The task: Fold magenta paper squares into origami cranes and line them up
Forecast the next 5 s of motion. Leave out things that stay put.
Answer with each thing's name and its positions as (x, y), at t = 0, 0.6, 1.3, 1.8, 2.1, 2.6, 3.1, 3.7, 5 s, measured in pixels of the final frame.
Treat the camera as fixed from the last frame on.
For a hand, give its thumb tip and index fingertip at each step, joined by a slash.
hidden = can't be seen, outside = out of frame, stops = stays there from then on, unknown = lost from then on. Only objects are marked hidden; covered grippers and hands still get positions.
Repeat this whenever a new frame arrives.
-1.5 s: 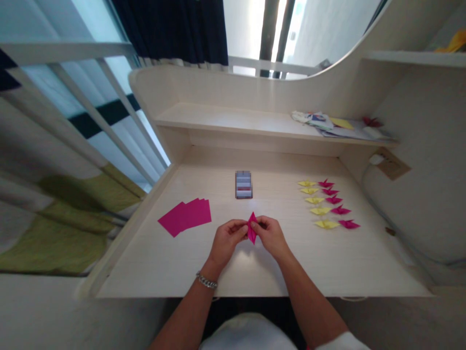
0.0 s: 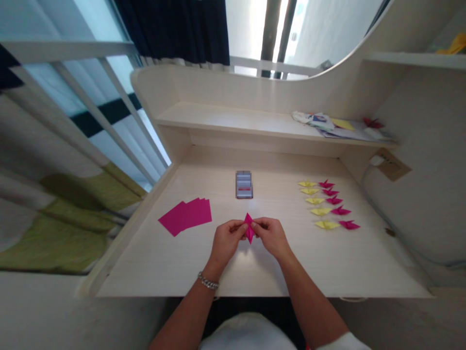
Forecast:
partly folded magenta paper: (249, 228) (251, 232) (253, 238) (254, 240) (250, 232) (251, 228) (251, 224) (251, 223) (252, 220)
left hand: (249, 226)/(249, 225) (253, 229)/(254, 230) (255, 235)/(256, 238) (256, 236)/(256, 240) (253, 230)/(253, 230) (250, 228)/(247, 221) (250, 227)/(247, 220) (251, 227)/(247, 219) (249, 228)/(245, 222)
right hand: (252, 224)/(248, 226) (253, 223)/(250, 225) (253, 225)/(252, 225) (252, 222)/(251, 225) (253, 226)/(251, 223) (251, 227)/(252, 224) (251, 224)/(251, 222) (252, 222)/(252, 219) (252, 222)/(254, 218)

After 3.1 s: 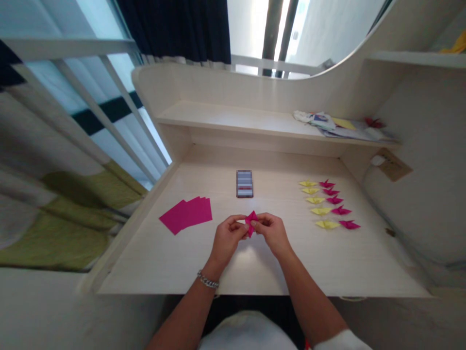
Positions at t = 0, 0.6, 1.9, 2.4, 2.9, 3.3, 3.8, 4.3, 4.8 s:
right hand: (252, 223)/(252, 221) (252, 221)/(252, 218) (253, 221)/(254, 217) (253, 221)/(255, 217) (254, 218)/(257, 216) (259, 216)/(261, 215) (259, 216)/(261, 216) (258, 216)/(262, 217) (254, 218)/(257, 217)

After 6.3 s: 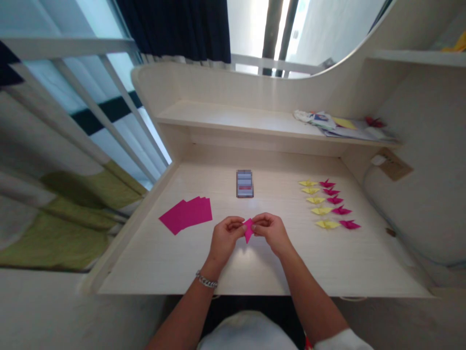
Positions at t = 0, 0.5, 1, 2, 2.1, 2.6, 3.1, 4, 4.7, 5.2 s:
left hand: (247, 227)/(244, 221) (251, 232)/(251, 236) (248, 229)/(249, 236) (243, 224)/(240, 217) (245, 228)/(242, 219) (245, 227)/(242, 220) (245, 228)/(244, 225) (245, 226)/(244, 225) (244, 224)/(244, 222) (246, 224)/(244, 221)

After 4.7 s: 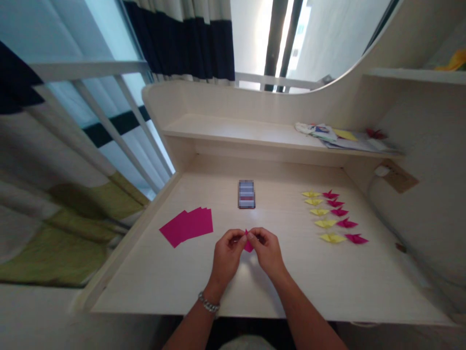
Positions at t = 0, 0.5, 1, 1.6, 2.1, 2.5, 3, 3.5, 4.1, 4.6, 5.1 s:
partly folded magenta paper: (248, 242) (249, 243) (250, 244) (251, 249) (247, 245) (245, 249) (244, 246) (247, 243) (249, 234) (248, 232) (249, 236)
right hand: (249, 235)/(247, 237) (249, 235)/(248, 234) (250, 234)/(253, 231) (251, 235)/(255, 230) (246, 243)/(248, 247) (244, 247)/(246, 251) (242, 253)/(245, 253) (249, 241)/(249, 243) (253, 237)/(252, 227) (253, 237)/(252, 227) (251, 242)/(251, 240)

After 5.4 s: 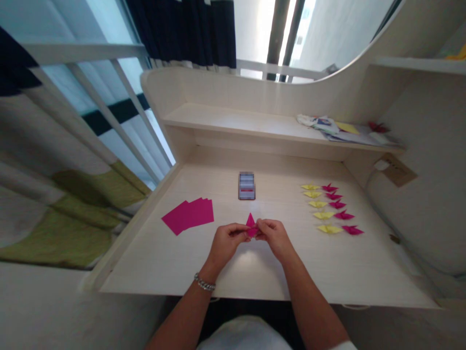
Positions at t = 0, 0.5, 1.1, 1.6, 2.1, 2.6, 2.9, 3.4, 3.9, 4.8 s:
left hand: (249, 235)/(251, 230) (252, 232)/(245, 229) (251, 229)/(242, 223) (250, 229)/(250, 224) (250, 228)/(247, 223) (250, 228)/(247, 221) (251, 234)/(250, 229) (250, 235)/(252, 232) (252, 232)/(244, 224) (250, 226)/(250, 229)
right hand: (257, 224)/(253, 230) (252, 231)/(257, 226) (253, 226)/(255, 223) (253, 226)/(250, 221) (255, 224)/(253, 218) (253, 228)/(253, 223) (253, 232)/(253, 228) (255, 232)/(255, 229) (253, 230)/(257, 222) (247, 232)/(248, 238)

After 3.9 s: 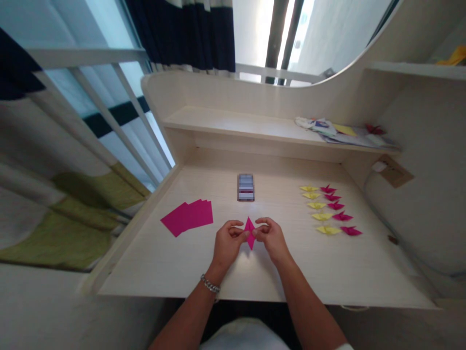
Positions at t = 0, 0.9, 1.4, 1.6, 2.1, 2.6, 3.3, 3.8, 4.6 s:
left hand: (250, 233)/(243, 225) (249, 227)/(249, 230) (244, 220)/(244, 226) (241, 218)/(243, 225) (239, 220)/(241, 223) (248, 229)/(247, 223) (249, 229)/(248, 224) (249, 232)/(248, 230) (250, 237)/(251, 234)
right hand: (252, 231)/(256, 223) (246, 233)/(247, 239) (248, 235)/(249, 242) (248, 235)/(248, 240) (257, 226)/(256, 224) (255, 230)/(251, 224) (254, 229)/(251, 226) (252, 233)/(251, 230) (253, 237)/(251, 234)

